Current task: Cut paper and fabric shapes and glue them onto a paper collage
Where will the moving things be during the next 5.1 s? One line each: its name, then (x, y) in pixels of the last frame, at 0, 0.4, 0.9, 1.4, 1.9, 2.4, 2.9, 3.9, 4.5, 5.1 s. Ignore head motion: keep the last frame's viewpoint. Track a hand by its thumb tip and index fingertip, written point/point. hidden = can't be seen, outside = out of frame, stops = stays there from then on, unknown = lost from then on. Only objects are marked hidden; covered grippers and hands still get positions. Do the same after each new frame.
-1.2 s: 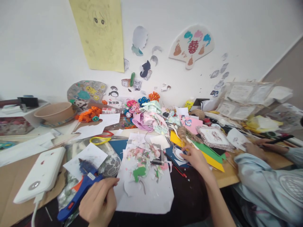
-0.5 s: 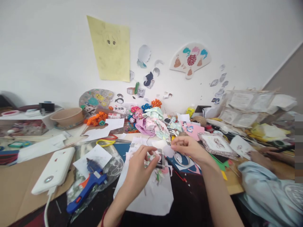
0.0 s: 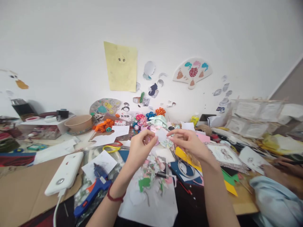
small white paper cutout: (162, 135) (161, 127) (167, 108) (171, 105) (173, 107) (181, 114) (174, 128) (158, 112) (155, 115) (158, 119)
left hand: (157, 138)/(155, 140) (154, 128)/(155, 129) (150, 116)/(151, 114) (154, 117)/(155, 117) (154, 117)/(156, 116) (155, 119)/(157, 117) (157, 118)/(163, 118) (152, 116)/(151, 119) (150, 117)/(150, 119) (142, 118)/(143, 119)
right hand: (169, 138)/(168, 137) (164, 135)/(164, 134) (165, 117)/(167, 118) (169, 117)/(172, 117) (170, 119)/(173, 118) (174, 119)/(177, 121) (170, 136)/(170, 138) (161, 117)/(160, 118) (159, 118)/(160, 117) (161, 119)/(161, 119)

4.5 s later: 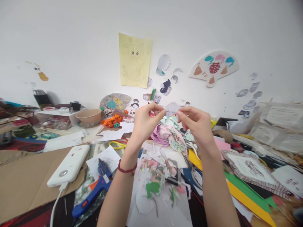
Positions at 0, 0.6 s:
small white paper cutout: (172, 109) (170, 117)
left hand: (165, 111)/(165, 113) (155, 112)/(156, 113)
right hand: (177, 113)/(177, 112) (174, 117)/(174, 118)

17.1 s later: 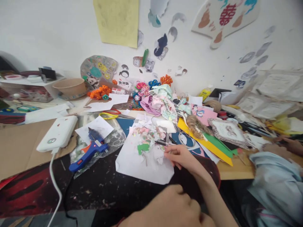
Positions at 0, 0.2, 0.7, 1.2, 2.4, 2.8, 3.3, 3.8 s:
red and black pen: hidden hidden hidden (195, 143) (184, 148) (183, 149) stops
right hand: (163, 153)/(164, 154) (163, 155)/(163, 157) (173, 140)/(175, 141) (196, 132)/(198, 128) (162, 147)/(167, 151) (162, 147)/(169, 159) stops

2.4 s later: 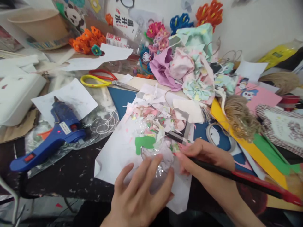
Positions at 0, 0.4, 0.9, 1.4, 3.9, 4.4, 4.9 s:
red and black pen: (237, 177) (228, 174) (223, 172) (221, 172) stops
left hand: (171, 190)/(174, 172) (171, 190)/(173, 171) (171, 189)/(173, 170) (171, 187)/(172, 170) (167, 180)/(172, 170) stops
right hand: (177, 153)/(187, 163) (177, 151)/(188, 176) (174, 153)/(188, 176) stops

